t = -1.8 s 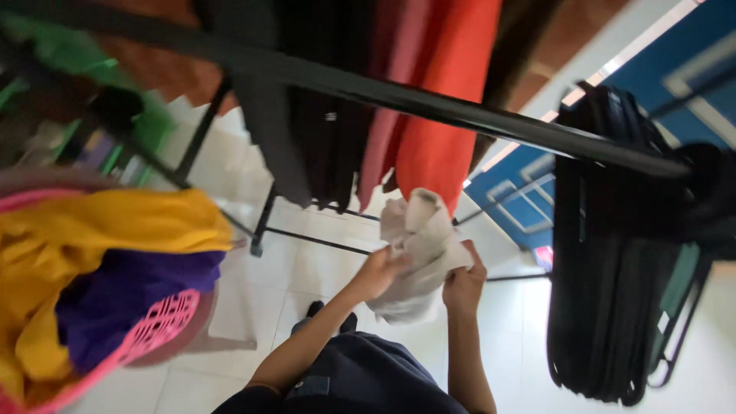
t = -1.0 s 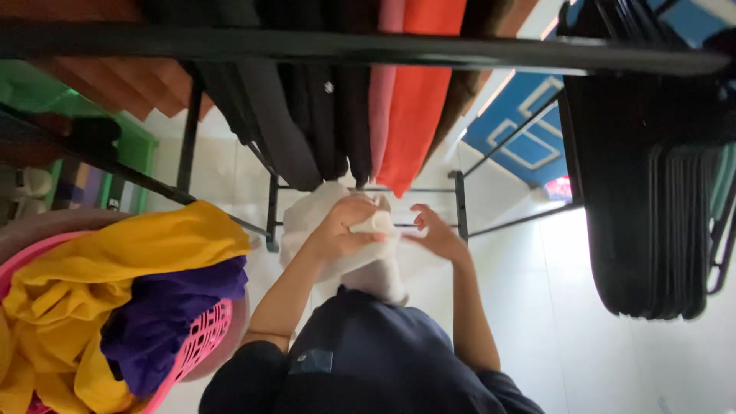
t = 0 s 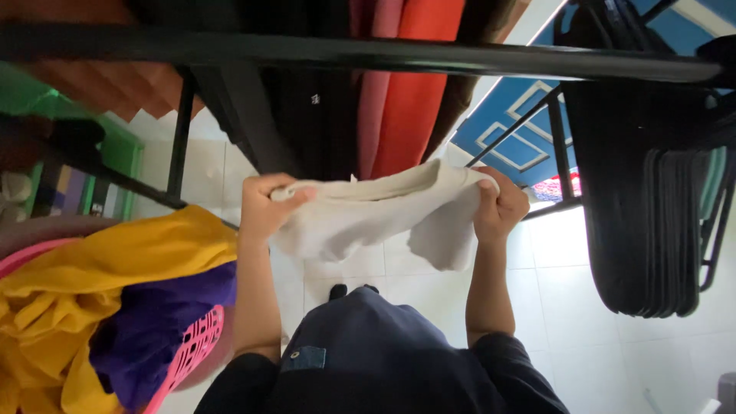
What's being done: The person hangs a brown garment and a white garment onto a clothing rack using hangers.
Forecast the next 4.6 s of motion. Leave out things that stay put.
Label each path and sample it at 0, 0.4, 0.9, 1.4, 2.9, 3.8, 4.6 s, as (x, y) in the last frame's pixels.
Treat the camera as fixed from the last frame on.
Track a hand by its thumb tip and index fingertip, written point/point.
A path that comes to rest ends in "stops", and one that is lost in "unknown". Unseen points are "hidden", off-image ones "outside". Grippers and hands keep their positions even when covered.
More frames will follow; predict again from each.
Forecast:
white garment: (385, 213) (388, 208) (386, 229) (398, 199) (367, 213) (399, 240) (359, 233)
left hand: (311, 194)/(300, 194) (327, 190)/(324, 194) (346, 222)/(338, 217) (320, 152)/(323, 135) (306, 206)/(304, 200) (369, 228)/(375, 226) (366, 222)/(374, 225)
right hand: (489, 175)/(481, 168) (487, 176)/(485, 170) (439, 176)/(435, 172) (473, 161)/(466, 177) (434, 180)/(431, 171) (466, 186)/(461, 175) (396, 217)/(396, 214)

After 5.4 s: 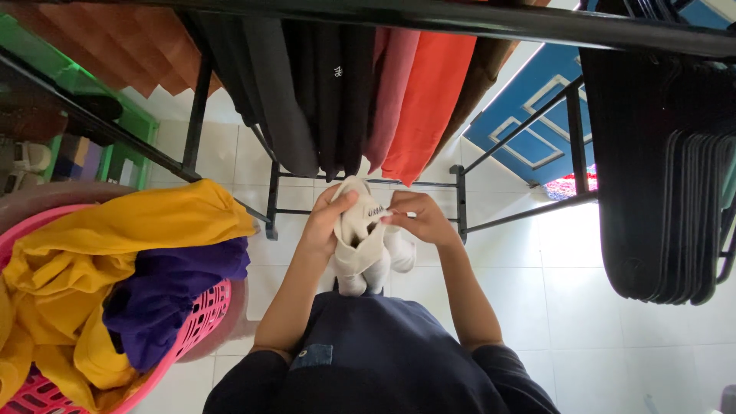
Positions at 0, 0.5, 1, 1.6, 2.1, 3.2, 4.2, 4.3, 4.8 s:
white garment: (365, 236) (358, 227) (356, 222) (363, 222) (349, 223) (396, 212) (372, 214) (371, 214) (380, 221)
left hand: (354, 195)/(363, 192) (349, 199)/(361, 192) (334, 196)/(347, 185) (329, 187)/(344, 178) (326, 195)/(345, 184) (359, 207)/(364, 193) (371, 209)/(378, 194) (371, 210)/(377, 195) (375, 218)/(382, 204)
right hand: (383, 227)/(391, 224) (398, 203)/(390, 201) (425, 197)/(413, 205) (442, 208)/(432, 219) (402, 221)/(393, 208) (458, 172)/(438, 170) (396, 199)/(401, 195) (398, 200)/(401, 194) (414, 204)/(417, 195)

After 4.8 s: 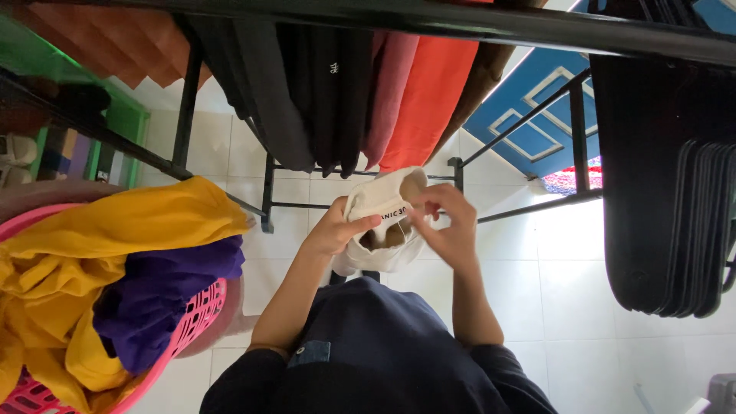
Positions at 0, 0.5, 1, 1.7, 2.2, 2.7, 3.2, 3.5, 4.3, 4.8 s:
white garment: (382, 222) (382, 225) (380, 222) (385, 222) (382, 227) (378, 223) (371, 221) (368, 221) (365, 223) (360, 228)
left hand: (377, 219)/(384, 204) (380, 221)/(385, 205) (383, 224)/(388, 209) (382, 220)/(386, 204) (380, 223)/(384, 205) (373, 219)/(377, 200) (362, 216)/(367, 197) (364, 216)/(367, 197) (357, 220)/(363, 199) (347, 224)/(353, 199)
right hand: (418, 207)/(421, 198) (416, 205)/(418, 200) (407, 209)/(410, 204) (423, 180)/(430, 172) (433, 185)/(419, 179) (441, 181)/(419, 182) (460, 181)/(449, 188) (395, 223)/(390, 198) (467, 180)/(460, 186) (478, 171)/(473, 168)

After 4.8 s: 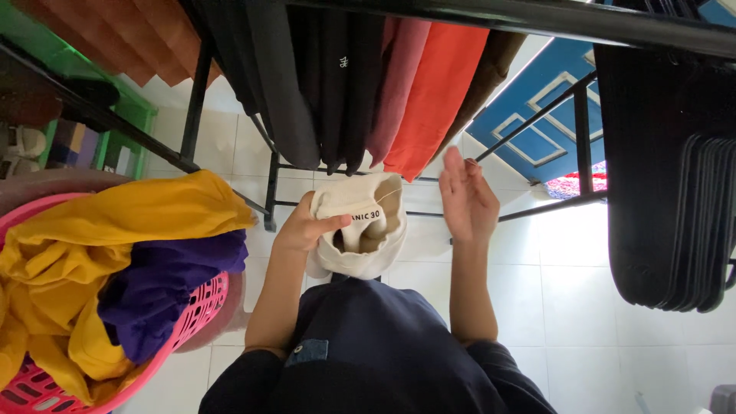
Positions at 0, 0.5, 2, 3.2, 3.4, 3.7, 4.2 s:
white garment: (361, 224) (356, 223) (374, 228) (366, 227) (367, 231) (370, 227) (381, 211)
left hand: (348, 219)/(355, 195) (341, 215)/(347, 190) (363, 204)/(371, 180) (355, 225)/(363, 199) (356, 229)/(365, 207) (344, 222)/(360, 201) (340, 214)/(347, 186)
right hand: (480, 170)/(475, 167) (413, 201)/(412, 194) (454, 182)/(457, 201) (406, 188)/(436, 140) (393, 196)/(449, 139) (420, 197)/(411, 174) (449, 185)/(438, 187)

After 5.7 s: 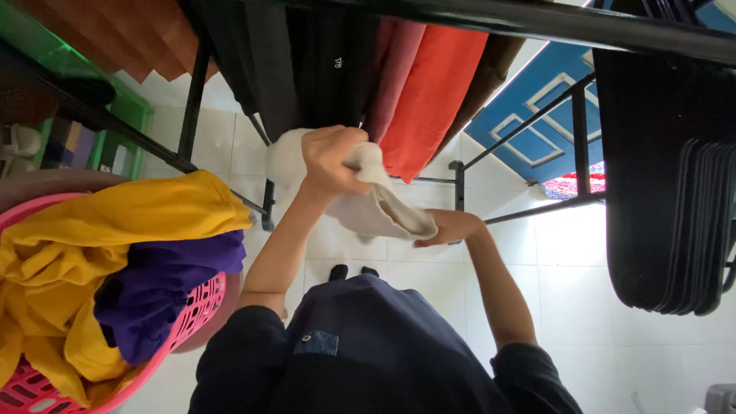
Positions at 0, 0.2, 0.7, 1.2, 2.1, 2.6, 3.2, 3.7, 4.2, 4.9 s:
white garment: (362, 201) (359, 205) (363, 213) (420, 204) (409, 218) (436, 197) (382, 184) (429, 196) (459, 223) (451, 226)
left hand: (373, 160)/(361, 141) (369, 151)/(360, 144) (283, 175)/(291, 156) (361, 183)/(374, 172) (404, 187)/(401, 180) (343, 157)/(348, 152) (302, 116)/(295, 127) (353, 181)/(312, 158) (398, 205)/(402, 190) (419, 207)/(421, 179)
right hand: (419, 245)/(399, 203) (404, 238)/(393, 187) (427, 213)/(426, 187) (507, 173)/(474, 171) (487, 177)/(453, 183) (546, 168)/(528, 188) (473, 176)/(482, 166) (548, 157)/(515, 178) (578, 185)/(524, 179) (546, 197)/(501, 199)

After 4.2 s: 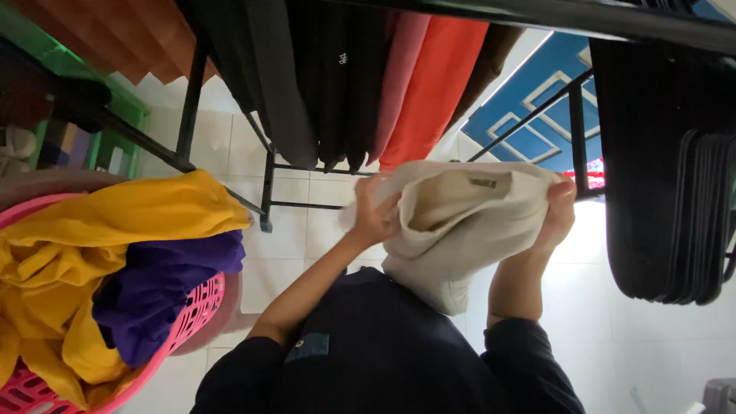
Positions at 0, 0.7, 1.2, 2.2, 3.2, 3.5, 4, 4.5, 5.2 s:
white garment: (460, 224) (451, 228) (407, 204) (357, 190) (383, 205) (406, 201) (429, 213) (405, 198) (328, 232)
left hand: (398, 206)/(403, 192) (419, 209)/(421, 181) (334, 152)/(340, 148) (356, 152)/(346, 160) (344, 218)/(342, 176) (370, 208)/(370, 202) (391, 259)/(402, 226) (336, 194)/(335, 187) (334, 190)/(297, 194)
right hand: (579, 186)/(526, 180) (548, 198)/(502, 200) (486, 195)/(491, 192) (378, 191)/(382, 168) (451, 166)/(456, 174) (444, 173)/(458, 178) (514, 175)/(495, 185) (525, 148)/(519, 165) (364, 223)/(370, 185)

